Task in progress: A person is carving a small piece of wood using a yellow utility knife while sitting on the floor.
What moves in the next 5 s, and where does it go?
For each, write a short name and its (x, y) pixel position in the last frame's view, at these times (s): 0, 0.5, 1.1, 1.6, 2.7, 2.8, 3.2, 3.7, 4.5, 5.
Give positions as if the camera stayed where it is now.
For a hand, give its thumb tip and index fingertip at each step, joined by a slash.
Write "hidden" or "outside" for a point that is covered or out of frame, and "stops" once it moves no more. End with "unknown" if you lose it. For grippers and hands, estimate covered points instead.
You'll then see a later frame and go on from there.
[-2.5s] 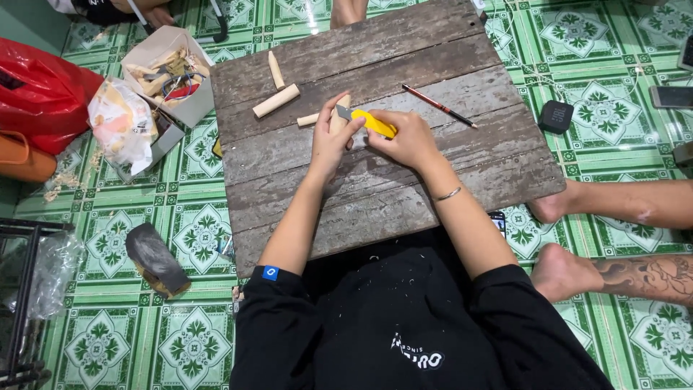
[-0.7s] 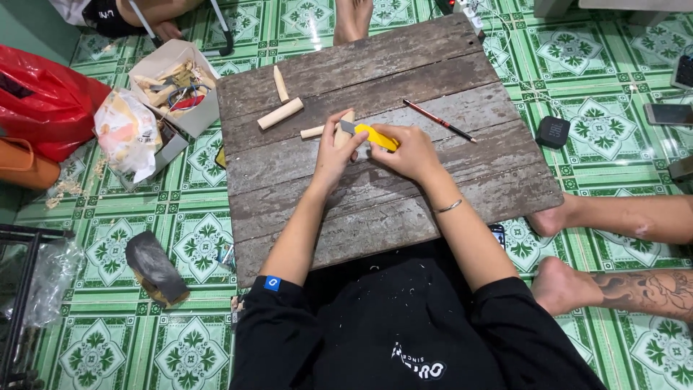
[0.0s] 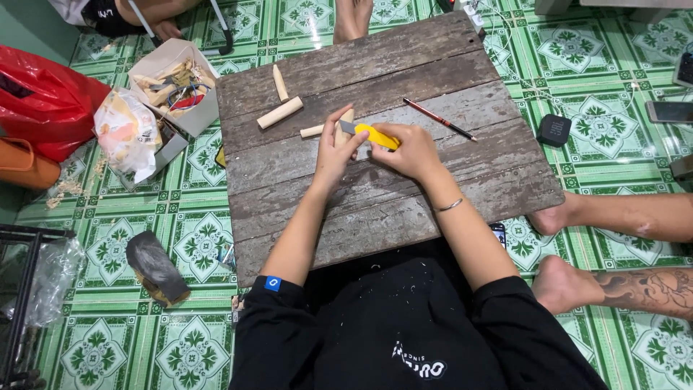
yellow utility knife: (377, 136) (377, 136) (384, 120) (370, 148) (371, 144) (371, 145) (369, 137) (372, 143) (379, 145) (382, 143)
left hand: (367, 131)/(349, 104) (366, 131)/(347, 105) (328, 121)/(335, 115) (331, 117)/(345, 113) (363, 141)/(349, 108) (364, 140)/(349, 108) (361, 130)/(349, 107) (365, 137)/(347, 103) (363, 137)/(352, 107) (368, 136)/(360, 109)
right hand: (369, 145)/(373, 128) (369, 144)/(373, 127) (377, 129)/(385, 115) (365, 157)/(363, 141) (365, 155)/(364, 137) (363, 154)/(363, 136) (362, 147)/(363, 129) (364, 152)/(364, 133) (425, 141)/(425, 116) (498, 251)/(514, 248)

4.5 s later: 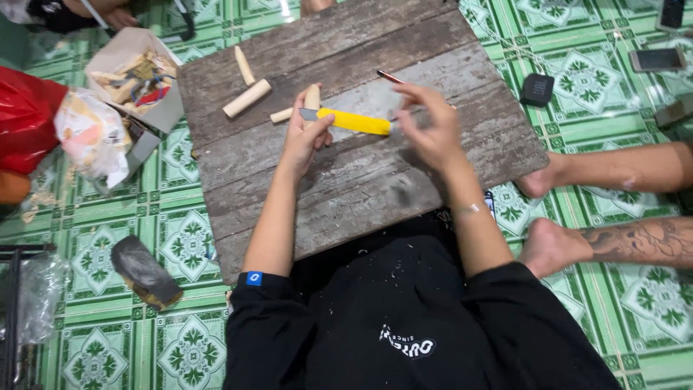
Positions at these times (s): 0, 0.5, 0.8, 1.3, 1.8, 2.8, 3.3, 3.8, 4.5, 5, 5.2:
yellow utility knife: (352, 122) (355, 121) (358, 120) (353, 119) (354, 119) (353, 119) (353, 119) (353, 119) (357, 117) (365, 114) (363, 118)
carved wood piece with two tapered ends: (311, 108) (316, 108) (320, 108) (316, 107) (318, 106) (317, 107) (316, 107) (318, 106) (320, 102) (332, 105) (328, 110)
left hand: (334, 116)/(318, 85) (338, 115)/(327, 86) (343, 115)/(332, 86) (339, 114)/(328, 85) (338, 115)/(329, 86) (337, 114)/(328, 87) (337, 115)/(328, 87) (339, 114)/(330, 86) (339, 112)/(327, 85) (355, 115)/(341, 82) (353, 124)/(337, 87)
right hand: (397, 113)/(394, 86) (486, 217)/(502, 212) (463, 203)/(505, 192) (460, 202)/(493, 191) (458, 202)/(494, 191) (459, 204)/(494, 192) (459, 204)/(493, 192) (459, 204)/(494, 192) (560, 179)/(580, 174) (351, 105)/(367, 123) (354, 105)/(377, 124)

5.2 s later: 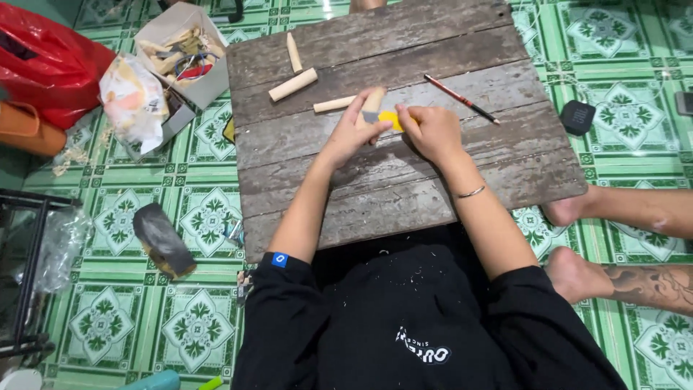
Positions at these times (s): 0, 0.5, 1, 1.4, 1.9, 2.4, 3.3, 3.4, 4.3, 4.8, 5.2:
yellow utility knife: (402, 121) (402, 118) (401, 120) (400, 118) (401, 122) (400, 120) (407, 100) (404, 103) (388, 120) (386, 138) (400, 145)
carved wood piece with two tapered ends: (369, 109) (365, 109) (363, 112) (361, 112) (363, 111) (361, 111) (356, 115) (356, 116) (353, 112) (351, 108) (351, 107)
left hand: (392, 125)/(382, 88) (391, 119)/(380, 89) (389, 120)/(376, 90) (386, 117)/(375, 97) (390, 117)/(375, 82) (390, 115)/(375, 90) (355, 103)/(358, 96) (352, 103)/(357, 96) (345, 98)/(357, 88) (347, 97)/(353, 87) (362, 104)/(356, 88)
right hand: (396, 107)/(414, 129) (400, 100)/(411, 130) (400, 104)/(411, 134) (403, 101)/(408, 130) (400, 105)/(408, 132) (404, 102)/(410, 133) (406, 94)/(414, 113) (400, 100)/(409, 108) (381, 128)/(386, 116) (379, 146)/(386, 128) (402, 379)/(416, 378)

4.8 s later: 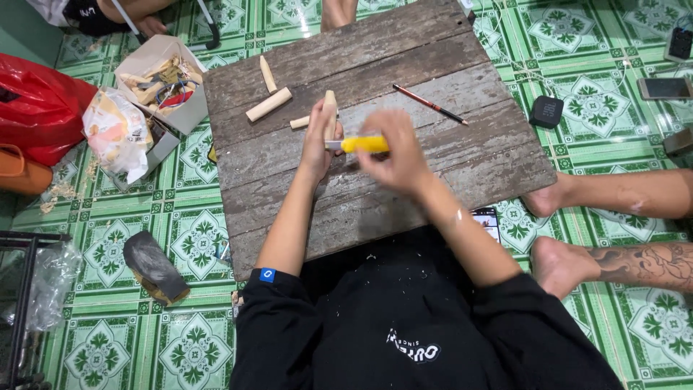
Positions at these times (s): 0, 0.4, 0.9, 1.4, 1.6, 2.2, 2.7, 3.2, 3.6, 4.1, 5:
yellow utility knife: (365, 144) (379, 150) (379, 150) (379, 150) (380, 147) (374, 151) (369, 151) (370, 150) (385, 120) (390, 110) (373, 134)
carved wood piece with two tapered ends: (329, 117) (329, 116) (328, 117) (342, 124) (353, 133) (336, 134) (340, 137) (338, 134) (290, 114) (320, 106) (339, 122)
left hand: (324, 106)/(330, 97) (339, 112)/(333, 98) (331, 108)/(332, 99) (360, 130)/(345, 121) (371, 147)/(354, 144) (355, 157)/(347, 152) (356, 162)/(344, 148) (363, 157)/(348, 143) (278, 94)/(308, 106) (318, 102)/(313, 101) (360, 138)/(349, 99)
right hand: (356, 152)/(360, 134) (383, 380)/(399, 378) (398, 378)/(426, 377) (402, 356)/(427, 353) (404, 318)/(422, 316) (404, 323)/(417, 317) (406, 306)/(412, 300) (359, 147)/(373, 144) (383, 116)/(403, 124) (379, 117)/(391, 104) (367, 143)/(368, 128)

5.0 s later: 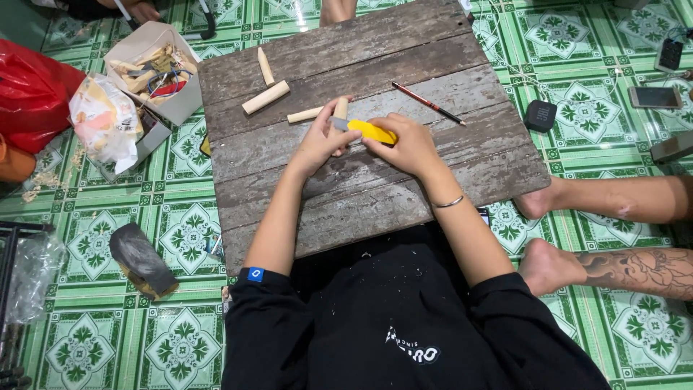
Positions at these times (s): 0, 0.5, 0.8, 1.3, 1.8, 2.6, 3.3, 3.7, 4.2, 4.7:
yellow utility knife: (371, 132) (371, 132) (373, 125) (386, 112) (372, 131) (375, 135) (382, 121) (373, 138) stops
left hand: (359, 135)/(348, 96) (366, 136)/(352, 91) (364, 126)/(353, 98) (367, 130)/(351, 93) (365, 130)/(354, 94) (368, 134)/(347, 81) (366, 127)/(356, 94) stops
right hand: (366, 141)/(367, 125) (366, 143)/(365, 126) (369, 137)/(372, 118) (379, 119)/(385, 104) (369, 136)/(370, 125) (369, 145)/(374, 133) (375, 128)/(381, 118) (368, 149)/(371, 135) (367, 145)/(371, 131) (367, 143)/(370, 131)

